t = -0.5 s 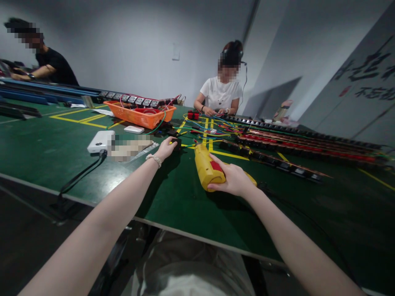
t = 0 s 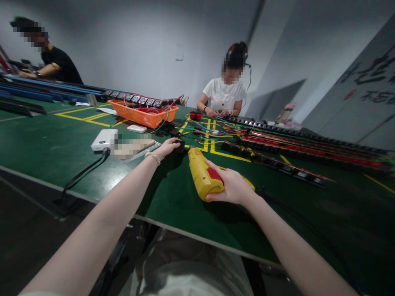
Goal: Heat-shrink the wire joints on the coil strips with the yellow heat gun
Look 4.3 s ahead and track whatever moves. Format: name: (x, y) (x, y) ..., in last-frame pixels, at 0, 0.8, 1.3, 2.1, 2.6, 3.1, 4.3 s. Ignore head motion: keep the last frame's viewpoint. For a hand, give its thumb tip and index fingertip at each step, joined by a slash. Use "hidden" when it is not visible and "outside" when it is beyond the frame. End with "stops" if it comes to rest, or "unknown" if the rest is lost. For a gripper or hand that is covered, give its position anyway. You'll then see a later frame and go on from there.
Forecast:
yellow heat gun: (205, 175) (211, 169) (205, 173) (208, 170) (206, 173) (212, 169) (207, 168)
right hand: (207, 196)/(207, 159) (211, 185)/(214, 155) (205, 192)/(206, 157) (208, 187)/(211, 155) (208, 190)/(209, 157) (210, 184)/(214, 154) (204, 183)/(210, 153)

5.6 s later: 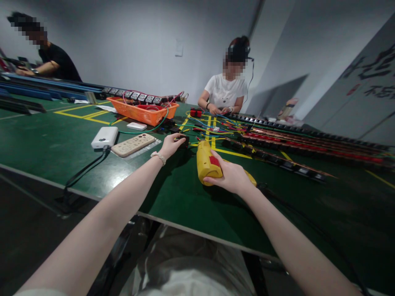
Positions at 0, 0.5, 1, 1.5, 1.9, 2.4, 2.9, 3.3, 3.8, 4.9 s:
yellow heat gun: (209, 164) (202, 170) (208, 166) (205, 170) (202, 172) (209, 165) (213, 163) (206, 170) (203, 173) (213, 164)
right hand: (205, 178)/(213, 149) (199, 189)/(205, 154) (203, 181)/(211, 150) (201, 188)/(208, 153) (199, 193)/(205, 155) (204, 180)/(212, 150) (208, 174)/(217, 149) (203, 190)/(208, 154) (203, 195)/(204, 156) (209, 176)/(219, 151)

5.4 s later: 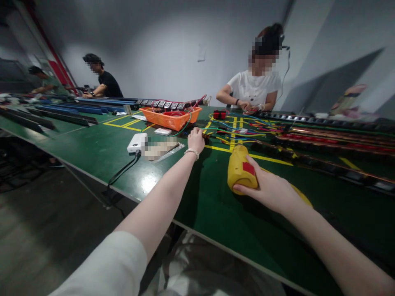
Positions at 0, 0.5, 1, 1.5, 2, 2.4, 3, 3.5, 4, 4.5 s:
yellow heat gun: (242, 171) (241, 173) (248, 186) (255, 190) (253, 190) (250, 183) (247, 175) (243, 181) (241, 183) (248, 176)
black coil block with wires: (192, 130) (199, 133) (198, 133) (224, 158) (215, 154) (211, 153) (209, 151) (211, 151) (209, 152) (209, 154)
left hand: (202, 139)/(205, 132) (201, 138)/(198, 133) (195, 133)/(188, 127) (216, 158)/(217, 144) (215, 157)/(207, 140) (212, 152)/(204, 143) (210, 151)/(210, 144) (211, 151)/(214, 145) (209, 147)/(211, 146) (209, 147)/(208, 149)
right hand: (236, 184)/(249, 156) (236, 188)/(246, 157) (250, 207)/(252, 166) (257, 213)/(256, 171) (255, 212)/(257, 169) (253, 203)/(253, 165) (250, 192)/(253, 164) (245, 200)/(245, 166) (246, 205)/(241, 164) (253, 195)/(250, 160)

